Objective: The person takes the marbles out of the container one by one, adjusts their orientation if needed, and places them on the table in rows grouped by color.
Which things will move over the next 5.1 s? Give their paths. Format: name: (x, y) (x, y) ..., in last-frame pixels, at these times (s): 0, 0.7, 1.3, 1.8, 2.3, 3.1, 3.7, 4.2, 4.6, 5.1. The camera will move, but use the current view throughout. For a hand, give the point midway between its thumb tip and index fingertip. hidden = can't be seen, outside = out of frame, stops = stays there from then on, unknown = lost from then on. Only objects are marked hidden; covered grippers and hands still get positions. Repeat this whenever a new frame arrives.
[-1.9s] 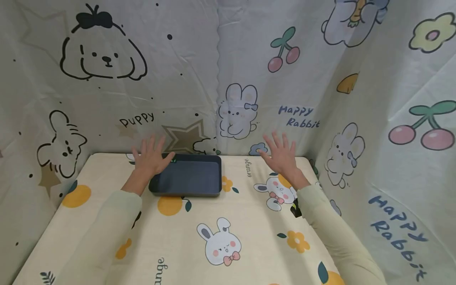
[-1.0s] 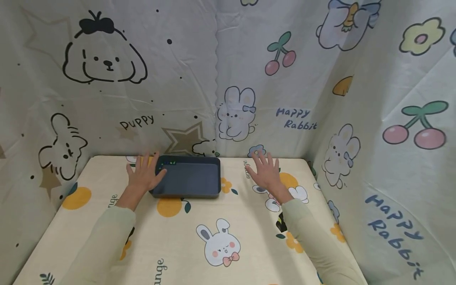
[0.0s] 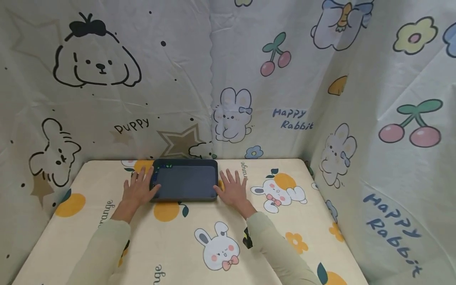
dark rectangular tray: (183, 180) (183, 181) (183, 181) (182, 180) (183, 180) (183, 180) (187, 180) (197, 179) (203, 179) (208, 180)

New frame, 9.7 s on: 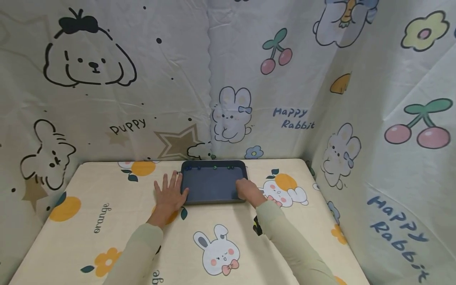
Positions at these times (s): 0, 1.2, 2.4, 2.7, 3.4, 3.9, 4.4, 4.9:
green glass marble: hidden (223, 190) (197, 213) (197, 217) stops
right hand: (240, 190) (223, 191) (199, 212) (199, 216) (197, 218) (199, 212) (224, 184) (238, 186)

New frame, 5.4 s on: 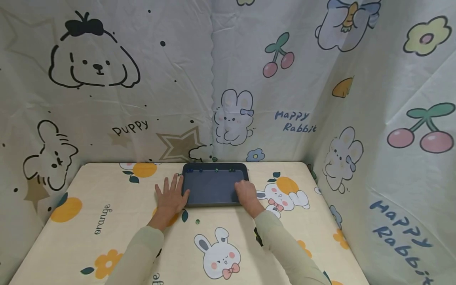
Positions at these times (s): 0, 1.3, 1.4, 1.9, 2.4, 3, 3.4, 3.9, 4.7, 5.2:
green glass marble: hidden (227, 192) (224, 196) (214, 213) (211, 220) stops
right hand: (240, 188) (225, 190) (223, 194) (214, 212) (210, 216) (209, 218) (210, 219) (210, 219) (210, 217) (214, 197)

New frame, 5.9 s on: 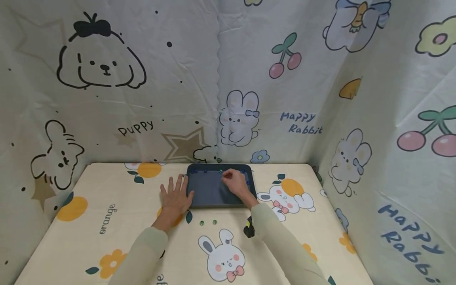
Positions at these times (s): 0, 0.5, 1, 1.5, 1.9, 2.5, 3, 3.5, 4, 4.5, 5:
green glass marble: (221, 171) (221, 171) (221, 172) (222, 172) (222, 171) hidden hidden hidden hidden (235, 195) (231, 214)
right hand: (222, 176) (221, 173) (224, 172) (223, 172) (222, 172) (223, 173) (222, 172) (224, 173) (236, 177) (235, 195) (231, 214)

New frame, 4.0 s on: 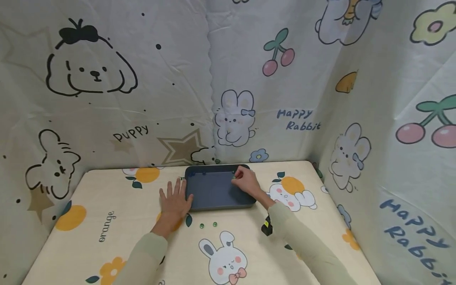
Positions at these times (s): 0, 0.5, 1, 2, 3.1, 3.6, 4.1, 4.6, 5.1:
green glass marble: hidden (233, 196) (230, 216) (228, 222) stops
right hand: (234, 178) (233, 196) (230, 215) (229, 222) (229, 222) (229, 222) stops

